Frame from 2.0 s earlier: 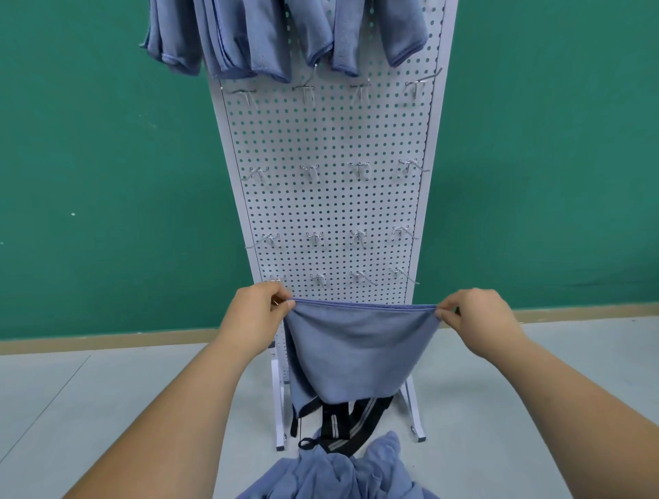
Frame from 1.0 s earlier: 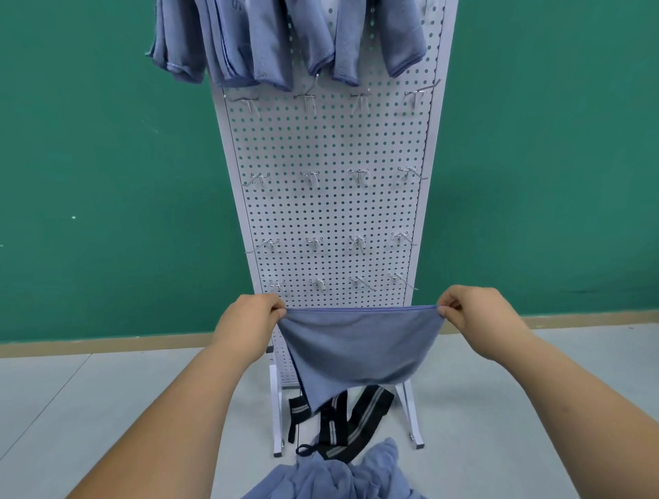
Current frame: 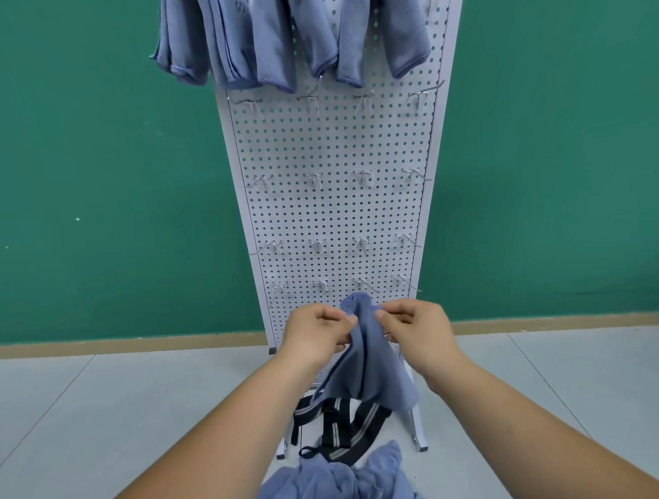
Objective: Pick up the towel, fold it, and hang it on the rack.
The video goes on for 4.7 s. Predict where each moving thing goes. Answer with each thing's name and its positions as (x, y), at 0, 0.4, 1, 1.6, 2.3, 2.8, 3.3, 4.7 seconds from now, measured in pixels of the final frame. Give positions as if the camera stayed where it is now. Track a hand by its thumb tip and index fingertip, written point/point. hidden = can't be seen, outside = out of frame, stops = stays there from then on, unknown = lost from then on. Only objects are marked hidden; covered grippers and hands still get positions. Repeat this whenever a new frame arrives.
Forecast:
blue towel: (366, 360) (374, 400) (379, 367) (362, 372) (372, 377) (357, 347) (373, 323) (372, 336)
left hand: (351, 319)/(345, 321) (354, 322)/(362, 324) (329, 331)/(329, 322) (335, 332)/(330, 330) (358, 313)/(362, 309) (296, 281)/(299, 279) (288, 292)/(285, 290) (300, 317)/(295, 314)
right hand: (379, 313)/(377, 313) (366, 326)/(360, 320) (392, 313)/(387, 311) (403, 328)/(402, 325) (394, 379)/(392, 358) (419, 381)/(427, 369) (435, 299)/(441, 296) (435, 335)/(435, 325)

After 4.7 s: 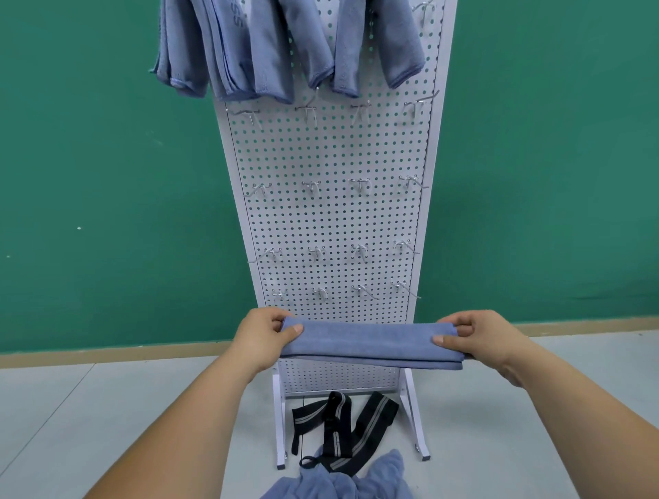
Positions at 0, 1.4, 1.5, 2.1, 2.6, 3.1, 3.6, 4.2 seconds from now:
blue towel: (372, 344) (399, 278) (408, 257) outside outside (447, 22) (445, 69) (445, 69)
left hand: (299, 325)/(295, 322) (393, 285)/(390, 253) (401, 266)/(398, 231) outside outside (432, 49)/(430, 24) (378, 336)/(371, 297) outside
right hand: (434, 342)/(435, 332) (401, 283)/(412, 270) (417, 262)/(425, 249) outside outside (472, 44)/(474, 15) (430, 302)/(429, 270) outside

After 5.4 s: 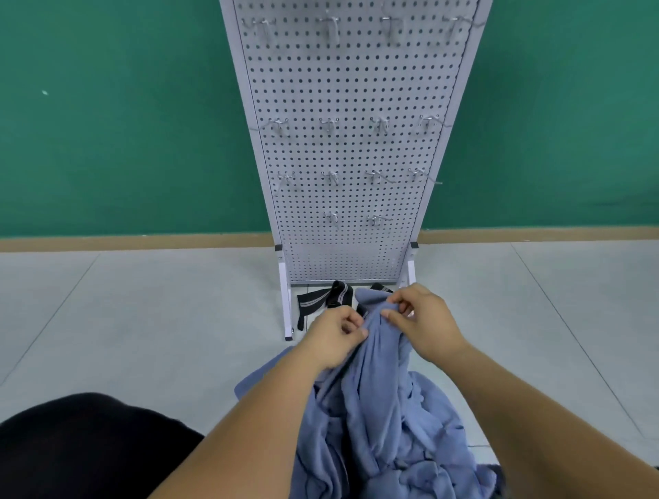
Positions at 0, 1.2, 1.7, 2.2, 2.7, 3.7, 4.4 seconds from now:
blue towel: (377, 370) (387, 297) (346, 311) (375, 292) (382, 268) (368, 273) (372, 279)
left hand: (366, 334)/(362, 330) (371, 251)/(360, 246) (370, 247)/(364, 245) (317, 261)/(320, 258) (292, 208)/(282, 215) (336, 224)/(334, 210) (293, 202)/(295, 211)
right hand: (387, 314)/(389, 307) (394, 231)/(400, 240) (369, 261)/(366, 251) (422, 210)/(419, 217) (463, 223)/(459, 230) (410, 221)/(410, 226) (444, 217)/(445, 220)

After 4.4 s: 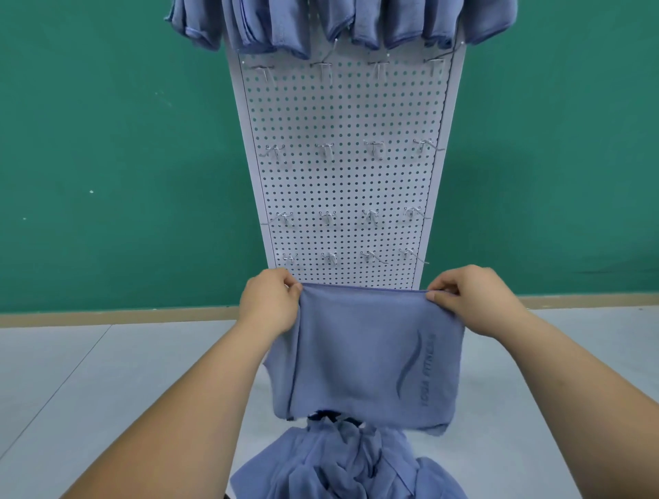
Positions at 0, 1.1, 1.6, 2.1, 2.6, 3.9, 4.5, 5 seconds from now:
blue towel: (368, 355) (368, 372) (371, 372) (358, 366) (351, 317) (367, 295) (363, 340) (357, 369)
left hand: (294, 283)/(296, 292) (376, 300)/(369, 280) (368, 304)/(369, 299) (309, 275)/(313, 279) (269, 273)/(272, 274) (263, 247)/(271, 255) (338, 289)/(338, 295) (351, 298)/(359, 302)
right hand: (429, 296)/(430, 298) (380, 293)/(380, 288) (374, 307)/(380, 309) (411, 314)/(415, 310) (444, 292)/(451, 294) (476, 248)/(472, 253) (382, 283)/(383, 283) (364, 296)/(361, 294)

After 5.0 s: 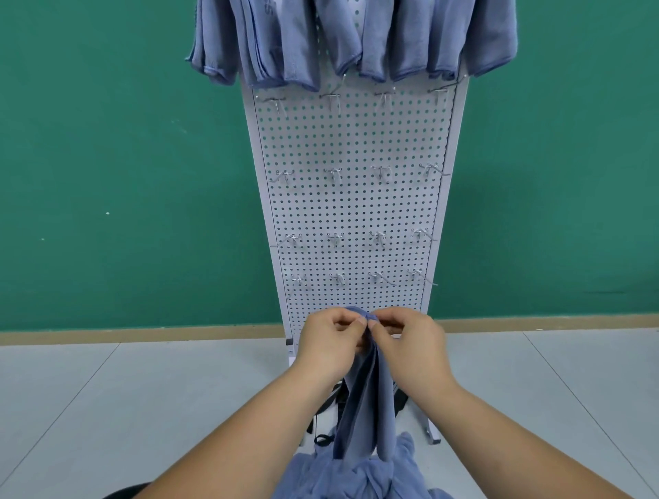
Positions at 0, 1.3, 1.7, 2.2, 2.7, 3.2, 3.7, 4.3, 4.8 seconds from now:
blue towel: (367, 396) (357, 369) (378, 397) (360, 346) (367, 308) (372, 330) (372, 327) (371, 334) (368, 343)
left hand: (360, 322)/(368, 326) (308, 311)/(310, 308) (363, 330)/(366, 326) (317, 283)/(326, 279) (279, 266)/(280, 269) (291, 298)/(284, 275) (304, 303)/(307, 294) (306, 324)/(297, 321) (328, 320)/(319, 310)
right hand: (372, 321)/(370, 318) (403, 321)/(403, 320) (374, 340)/(372, 329) (409, 390)/(430, 374) (437, 288)/(439, 285) (441, 299)/(439, 288) (441, 306)/(436, 296) (437, 329)/(439, 328) (410, 316)/(411, 309)

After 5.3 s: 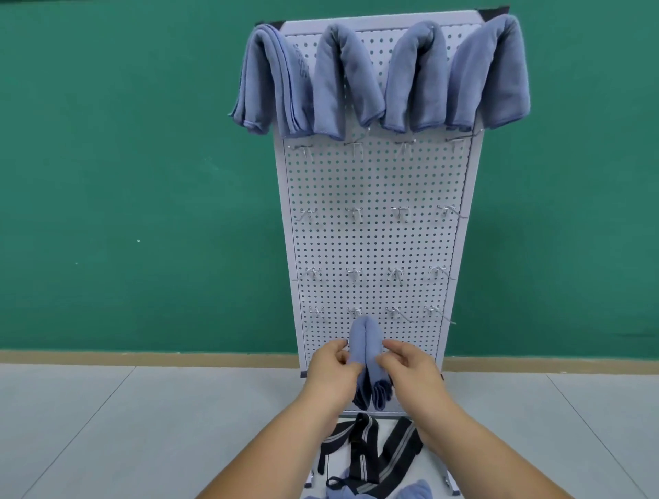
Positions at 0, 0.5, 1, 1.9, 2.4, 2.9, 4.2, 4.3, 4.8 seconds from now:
blue towel: (368, 360) (332, 295) (288, 160) (291, 137) (296, 151) (298, 184) stops
left hand: (358, 364)/(360, 352) (322, 296)/(320, 279) (268, 171)/(267, 136) (252, 138)/(257, 120) (265, 153)/(275, 154) (282, 223)/(271, 196) outside/(396, 497) outside/(406, 491) (410, 443)/(406, 434)
right hand: (383, 357)/(385, 339) (338, 300)/(348, 282) (309, 166)/(307, 146) (322, 136)/(320, 126) (324, 155)/(321, 160) (315, 221)/(329, 187) outside outside (427, 449)/(431, 445)

